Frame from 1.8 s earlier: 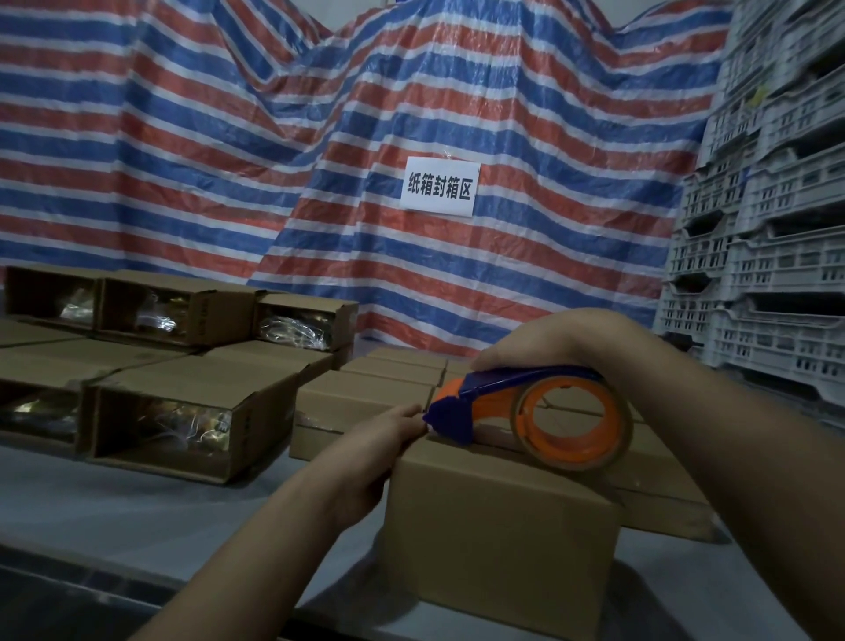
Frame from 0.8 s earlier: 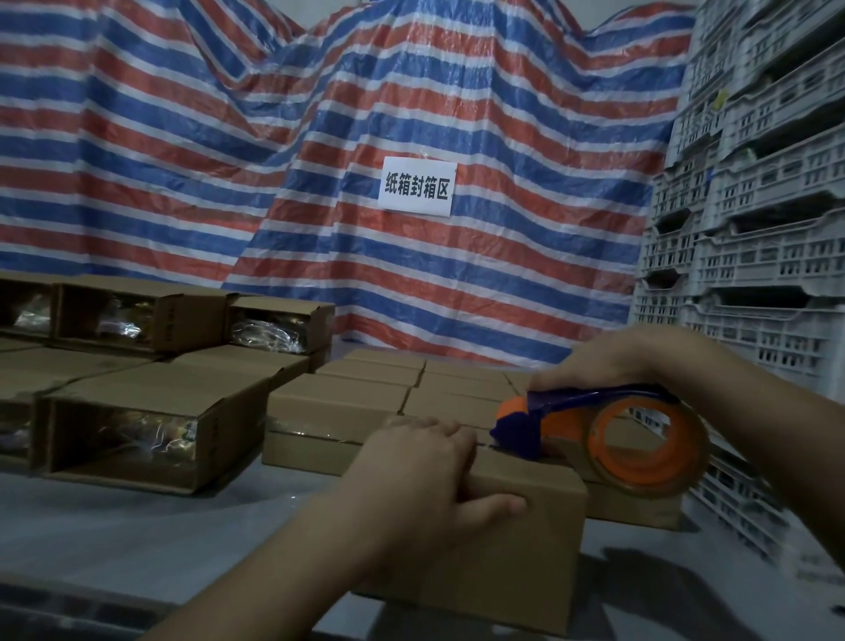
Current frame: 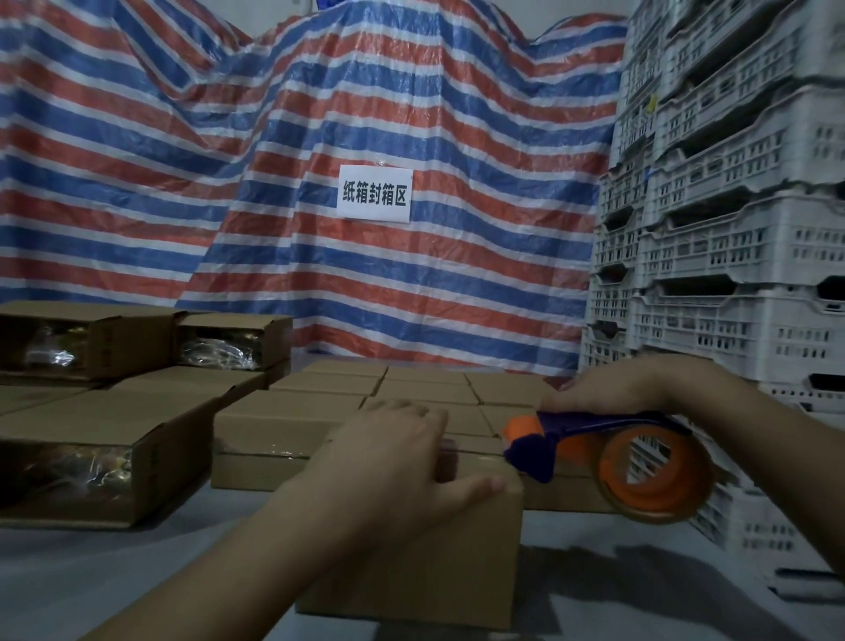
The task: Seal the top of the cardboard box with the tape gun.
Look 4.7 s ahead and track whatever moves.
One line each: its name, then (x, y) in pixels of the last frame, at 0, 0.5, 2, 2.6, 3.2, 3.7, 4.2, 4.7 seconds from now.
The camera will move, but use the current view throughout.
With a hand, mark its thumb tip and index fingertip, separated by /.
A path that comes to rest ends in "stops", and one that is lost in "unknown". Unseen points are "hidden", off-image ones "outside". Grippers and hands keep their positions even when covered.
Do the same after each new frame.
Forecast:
orange and blue tape gun: (610, 460) (674, 435) (567, 520) (633, 552) stops
brown cardboard box: (416, 529) (408, 525) (406, 527) (406, 527) (409, 533) (408, 538) (393, 282) (363, 298)
left hand: (505, 479)/(454, 414) (546, 515)/(503, 450) (544, 514)/(514, 428) (550, 531)/(511, 432) (390, 407)/(364, 347) (326, 483)/(339, 475) (339, 245)/(348, 260) (334, 270)/(330, 281)
right hand: (526, 396)/(566, 426) (575, 378)/(628, 415) (540, 470)/(589, 515) (488, 376)/(464, 367) (518, 409)/(483, 408) (471, 519)/(530, 447) (460, 251)/(454, 296) (397, 277)/(386, 290)

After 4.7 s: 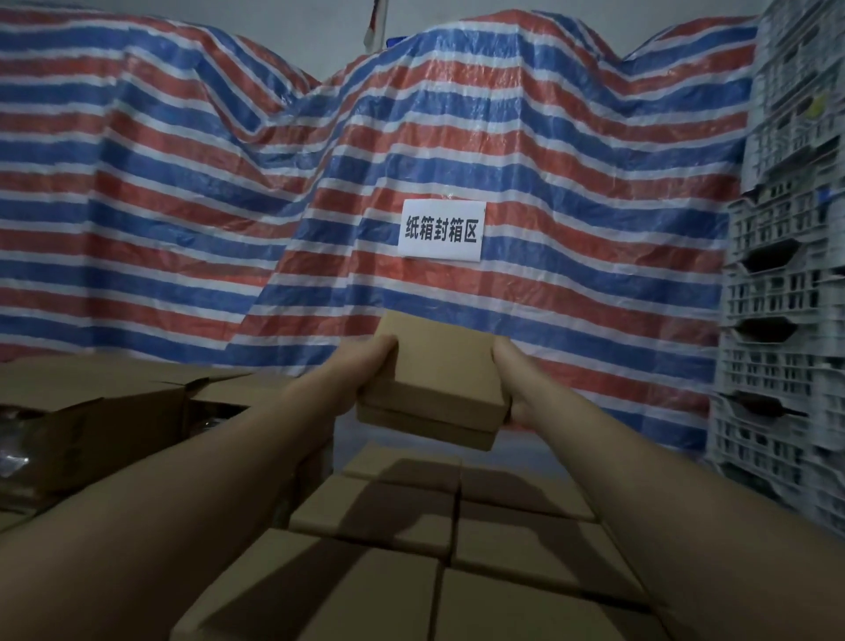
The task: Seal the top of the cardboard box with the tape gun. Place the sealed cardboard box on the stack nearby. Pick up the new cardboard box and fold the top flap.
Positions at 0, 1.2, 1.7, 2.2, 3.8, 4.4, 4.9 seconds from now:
brown cardboard box: (436, 379) (405, 442) stops
brown cardboard box: (86, 426) (86, 426) (86, 426) (59, 432) (402, 426) outside outside
left hand: (395, 334)/(388, 349) (349, 355)/(356, 373) (244, 303)/(249, 328) (12, 394)/(9, 335) (242, 233)/(305, 222) outside outside
right hand: (483, 344)/(466, 362) (471, 386)/(471, 400) (293, 335)/(289, 356) (23, 406)/(99, 373) (563, 298)/(566, 308) outside outside

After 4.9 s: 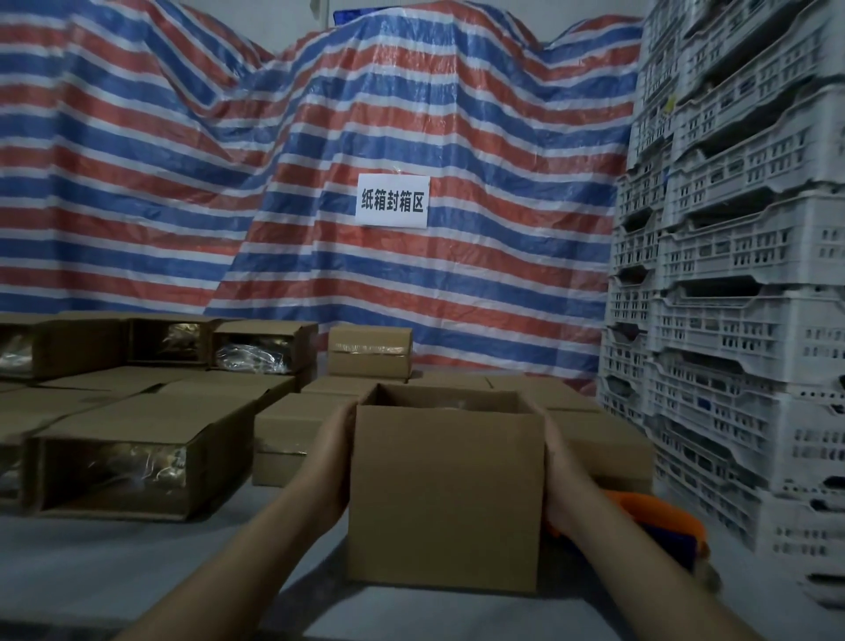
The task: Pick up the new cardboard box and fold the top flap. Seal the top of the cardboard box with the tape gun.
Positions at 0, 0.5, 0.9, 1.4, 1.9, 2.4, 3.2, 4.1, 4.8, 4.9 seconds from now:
brown cardboard box: (446, 489) (445, 491) (444, 491) (443, 491) (443, 491) (444, 493) (442, 503) (440, 507) stops
left hand: (365, 397)/(397, 417) (370, 419)/(399, 444) (373, 422)/(392, 426) (382, 422)/(374, 399) (383, 423)/(397, 429) (384, 427)/(397, 429) (375, 420)/(393, 431) (365, 426)/(386, 428) (508, 486)/(490, 419) (506, 485)/(488, 421)
right hand: (518, 393)/(485, 428) (534, 410)/(493, 440) (532, 408)/(494, 437) (531, 409)/(492, 434) (525, 412)/(487, 436) (503, 419)/(487, 433) (509, 406)/(480, 420) (494, 428)/(479, 434) (487, 428)/(477, 432) (499, 425)/(482, 428)

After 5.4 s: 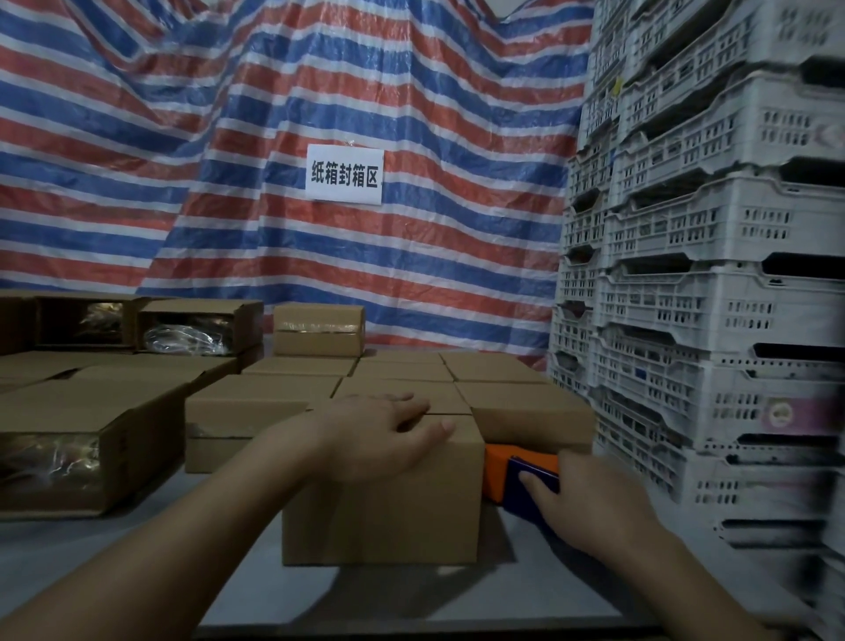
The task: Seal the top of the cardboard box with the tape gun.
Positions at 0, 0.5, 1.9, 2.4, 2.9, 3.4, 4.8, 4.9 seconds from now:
orange and blue tape gun: (539, 486) (547, 407) (423, 355) (390, 374) (384, 381) (388, 378) (494, 382) (495, 384)
left hand: (454, 421)/(436, 392) (388, 323)/(406, 373) (308, 354)/(309, 354) (278, 392)/(285, 411) (308, 431)/(313, 452) (296, 389)/(303, 416) (412, 438)/(397, 407) (414, 444)/(394, 413)
right hand: (518, 465)/(554, 485) (540, 344)/(570, 404) (405, 306)/(417, 342) (361, 330)/(388, 354) (355, 341)/(382, 358) (356, 347)/(377, 362) (435, 351)/(476, 365) (437, 348)/(478, 367)

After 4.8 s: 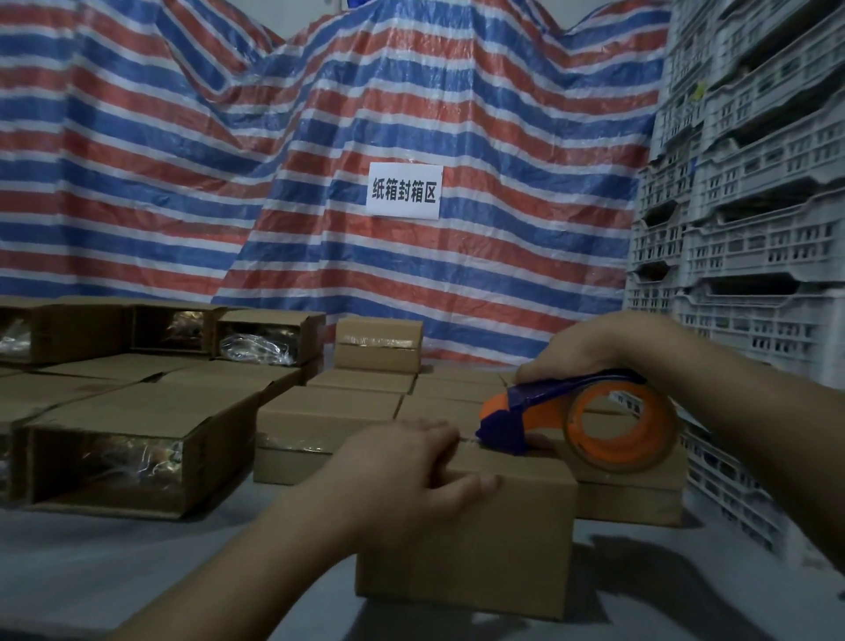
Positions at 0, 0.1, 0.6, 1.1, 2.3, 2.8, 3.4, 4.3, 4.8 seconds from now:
orange and blue tape gun: (581, 418) (582, 419) (656, 446) (672, 464) (657, 545) (740, 565) (740, 565) (740, 565) hidden
brown cardboard box: (467, 523) (466, 523) (465, 521) (458, 520) (461, 521) (460, 521) (461, 517) (486, 438) (498, 274)
left hand: (491, 474)/(469, 435) (492, 481)/(465, 442) (509, 487)/(466, 455) (588, 506)/(533, 448) (596, 506)/(570, 444) (596, 506)/(576, 438) (529, 406)/(501, 350) (412, 358)/(421, 376) (462, 253)/(448, 251)
right hand: (506, 375)/(550, 393) (509, 373)/(553, 396) (572, 383)/(585, 416) (588, 388)/(611, 424) (614, 500)/(674, 540) (534, 343)/(511, 345) (567, 391)/(526, 402) (573, 407)/(537, 407) (535, 252)/(532, 280)

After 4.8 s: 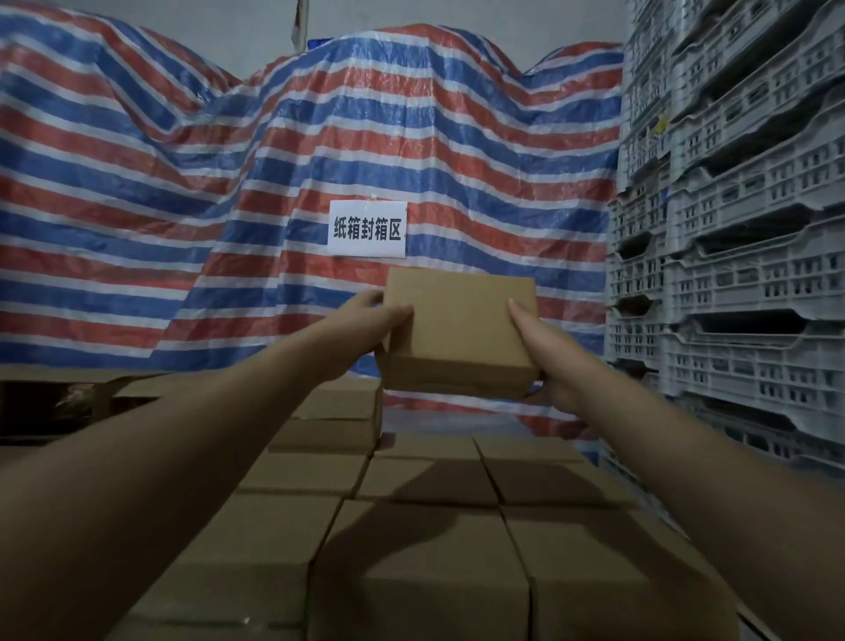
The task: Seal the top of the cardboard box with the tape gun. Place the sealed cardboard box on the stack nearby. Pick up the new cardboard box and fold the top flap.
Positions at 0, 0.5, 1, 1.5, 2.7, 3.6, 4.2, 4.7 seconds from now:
brown cardboard box: (461, 332) (439, 394) (431, 417) (423, 415) stops
left hand: (413, 307)/(399, 302) (407, 355)/(392, 362) (390, 351)/(387, 371) (341, 317)/(327, 347) outside outside outside (45, 193)/(64, 237)
right hand: (506, 301)/(505, 332) (463, 371)/(464, 399) (470, 379)/(478, 418) (404, 313)/(415, 327) (116, 315)/(126, 333) outside outside (216, 239)/(212, 254)

